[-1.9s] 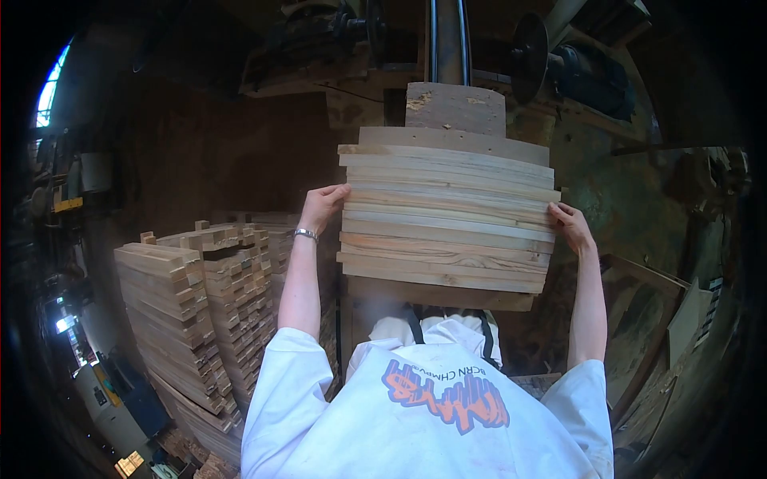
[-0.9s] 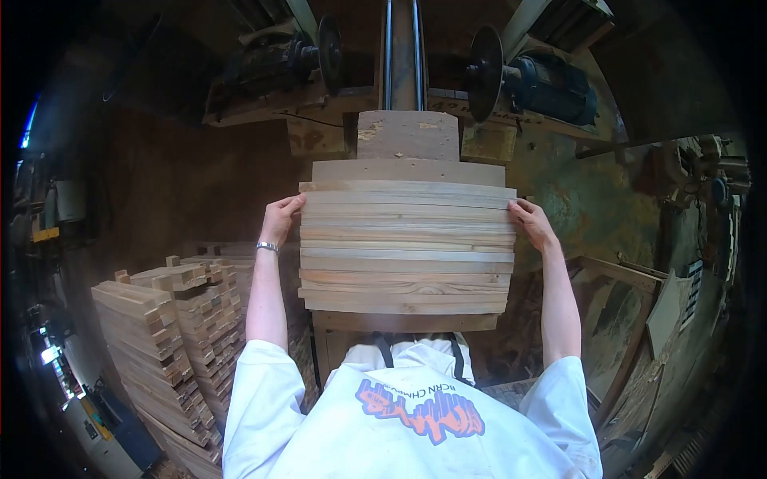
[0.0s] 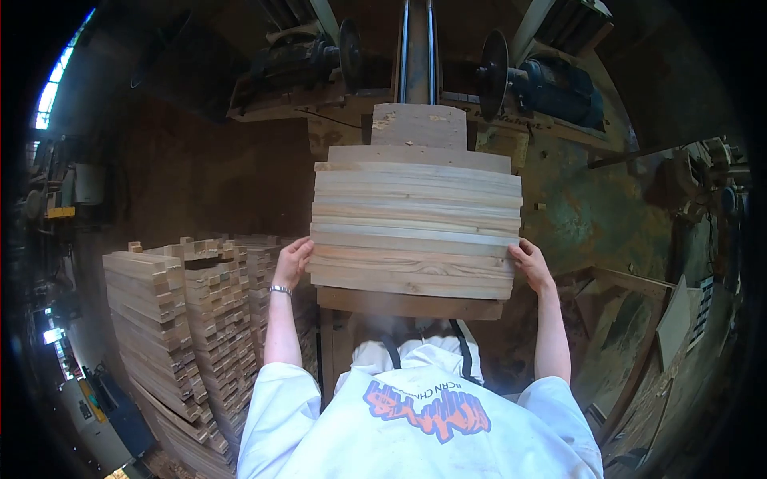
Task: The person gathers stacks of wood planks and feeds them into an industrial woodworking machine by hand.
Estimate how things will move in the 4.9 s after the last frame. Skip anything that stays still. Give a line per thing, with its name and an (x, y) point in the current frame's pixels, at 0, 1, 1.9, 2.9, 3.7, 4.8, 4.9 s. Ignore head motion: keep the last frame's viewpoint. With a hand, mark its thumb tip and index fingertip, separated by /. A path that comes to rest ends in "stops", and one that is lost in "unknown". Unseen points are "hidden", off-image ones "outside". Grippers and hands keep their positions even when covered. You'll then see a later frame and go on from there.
wooden sliding saw carriage: (418, 146) (418, 141) (419, 43) (413, 14) outside (420, 2) (421, 10)
bundle of wood planks: (417, 196) (415, 199) (420, 74) (410, 39) (411, 20) (420, 28) (421, 40)
bundle of wood planks: (413, 261) (409, 261) (417, 124) (412, 78) (413, 56) (421, 65) (422, 81)
left hand: (310, 243)/(313, 236) (431, 187)/(418, 162) (431, 64)/(420, 53) (431, 27)/(419, 21) (432, 11)/(420, 6) (437, 22)/(422, 14) (436, 33)/(422, 25)
right hand: (510, 245)/(508, 241) (387, 294)/(405, 271) (397, 149)/(413, 126) (400, 95)/(413, 75) (404, 69)/(415, 50) (401, 82)/(419, 61) (400, 101)/(418, 79)

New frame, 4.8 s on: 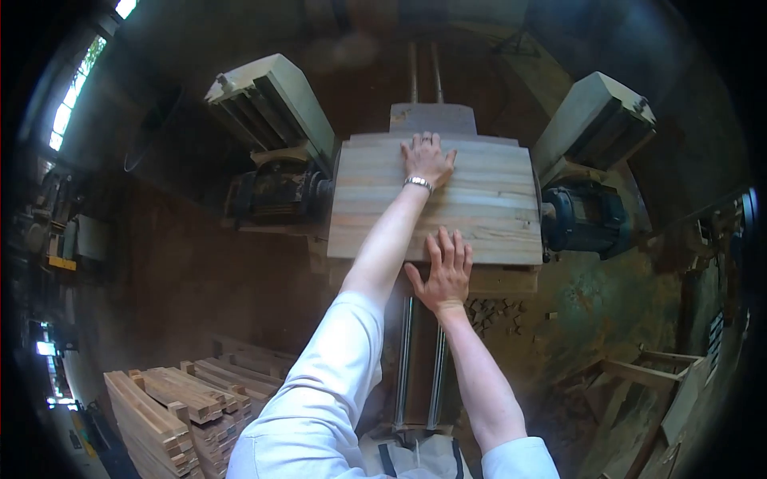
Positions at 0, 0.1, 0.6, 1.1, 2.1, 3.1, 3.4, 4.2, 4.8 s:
wooden sliding saw carriage: (433, 123) (434, 139) (431, 267) (439, 358) stops
bundle of wood planks: (434, 170) (436, 195) (419, 364) (415, 402) (373, 470) outside outside outside outside
bundle of wood planks: (434, 231) (433, 253) (425, 369) (416, 417) (460, 416) outside outside outside outside
left hand: (454, 152)/(435, 138) (454, 175)/(435, 158) (443, 339)/(430, 311) (431, 413)/(435, 385) outside/(372, 429) outside outside outside outside
right hand: (409, 266)/(432, 235) (408, 297)/(431, 267) (390, 433)/(409, 420) (509, 399)/(529, 386) (418, 476)/(407, 444) outside outside outside outside

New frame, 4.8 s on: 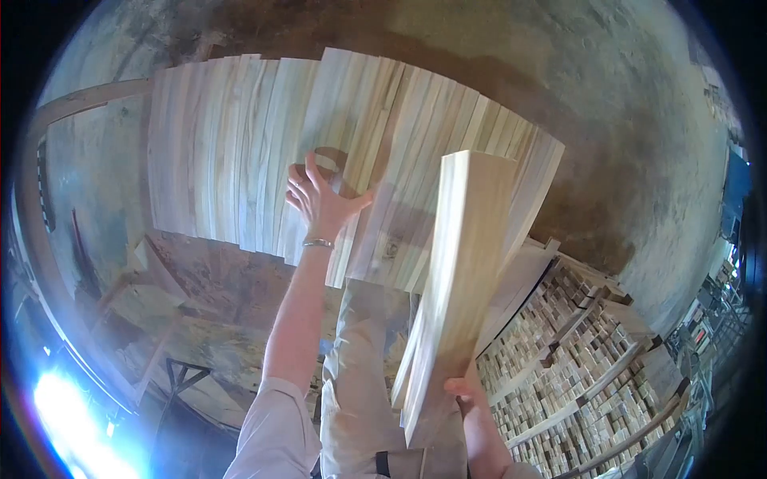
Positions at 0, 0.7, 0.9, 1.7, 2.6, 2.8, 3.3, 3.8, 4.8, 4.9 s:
bundle of wood planks: (342, 162) (308, 157) (308, 157) (263, 143) (353, 189) (353, 189) hidden hidden hidden hidden
bundle of wood planks: (455, 293) (392, 245) (326, 210) (357, 161) (357, 161) (357, 161) hidden hidden hidden hidden
left hand: (366, 193)/(307, 150) (335, 248)/(297, 189) (272, 301)/(271, 201) (287, 191)/(234, 146) (412, 352)/(403, 329) (440, 397)/(431, 370) (550, 450)/(562, 440) outside outside outside
right hand: (447, 385)/(453, 325) (357, 350)/(383, 272) (281, 291)/(304, 210) (539, 146)/(547, 159) (478, 361)/(481, 346) (506, 409)/(503, 399) (406, 458)/(404, 451) (434, 476)/(433, 471) outside outside

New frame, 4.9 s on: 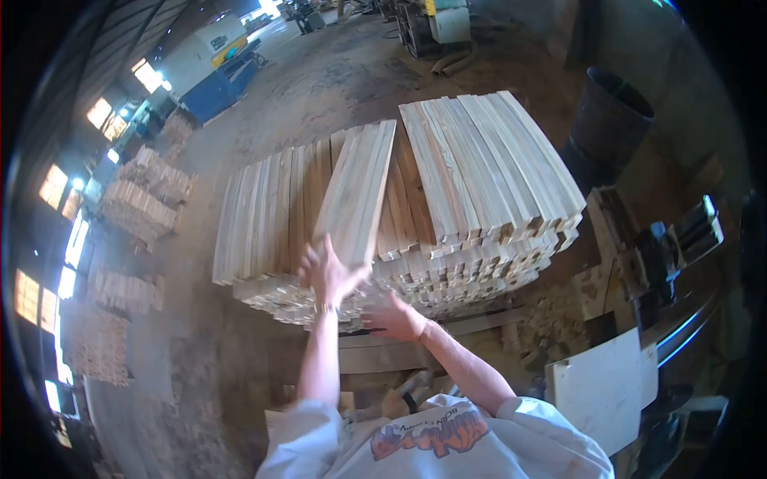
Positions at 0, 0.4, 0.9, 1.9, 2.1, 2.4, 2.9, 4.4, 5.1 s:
bundle of wood planks: (355, 201) (360, 303) (556, 345) (589, 403) (581, 401) (580, 407) (604, 403) (618, 396) (618, 396)
bundle of wood planks: (441, 168) (441, 168) (441, 168) (420, 207) (419, 217) (408, 249) (529, 311) (594, 418) (595, 430)
left hand: (368, 271)/(322, 235) (363, 415)/(319, 369) (481, 259)/(471, 224) (432, 232)/(387, 192) (440, 213)/(398, 174) (407, 244)/(383, 211) (511, 378)/(503, 322) (577, 354)/(572, 349) (586, 351)/(576, 353)
right hand: (394, 290)/(366, 304) (383, 311)/(349, 305) (569, 384)/(549, 337) (595, 433)/(579, 420) (587, 425)/(575, 414) (600, 418)/(599, 396) (603, 422)/(635, 393) outside/(569, 478) (589, 473)/(580, 471)

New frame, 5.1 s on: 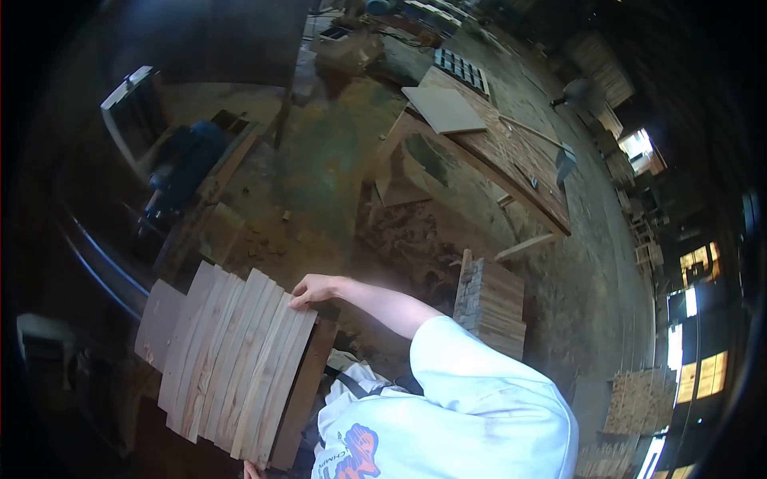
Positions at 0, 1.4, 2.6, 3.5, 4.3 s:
bundle of wood planks: (204, 350) (204, 350) (208, 361) stops
bundle of wood planks: (261, 369) (262, 381) (257, 390) stops
left hand: (245, 462)/(258, 466) (221, 452)/(224, 451) (212, 447)/(214, 443) (193, 435)/(195, 433) (174, 428)/(176, 423)
right hand: (290, 308)/(294, 301) (268, 302)/(278, 292) (254, 294)/(257, 292) (242, 287)/(245, 284) (228, 282)/(236, 280)

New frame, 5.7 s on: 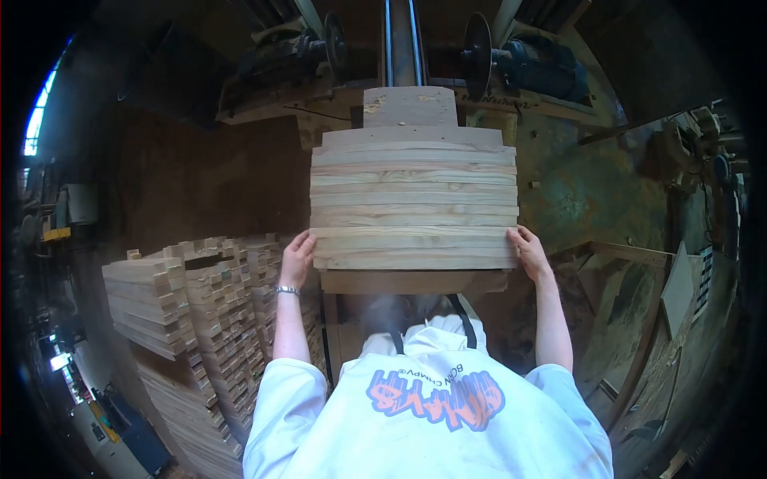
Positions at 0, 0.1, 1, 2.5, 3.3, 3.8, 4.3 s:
wooden sliding saw carriage: (410, 126) (410, 126) (412, 113) (407, 11) (407, 4) (402, 1) outside
bundle of wood planks: (413, 176) (412, 177) (418, 167) (420, 37) (420, 30) (404, 23) (402, 17)
bundle of wood planks: (413, 237) (412, 238) (417, 231) (422, 74) (421, 63) (407, 56) (407, 49)
left hand: (311, 237)/(313, 230) (311, 250)/(313, 242) (430, 157)/(418, 135) (417, 22)/(408, 18) (416, 12)/(407, 9) (414, 7)/(406, 5) (413, 3)/(406, 0)
right hand: (509, 230)/(506, 228) (507, 235)/(514, 230) (394, 268)/(412, 240) (393, 91)/(408, 71) (393, 74)/(407, 55) (394, 69)/(405, 50) (395, 61)/(404, 42)

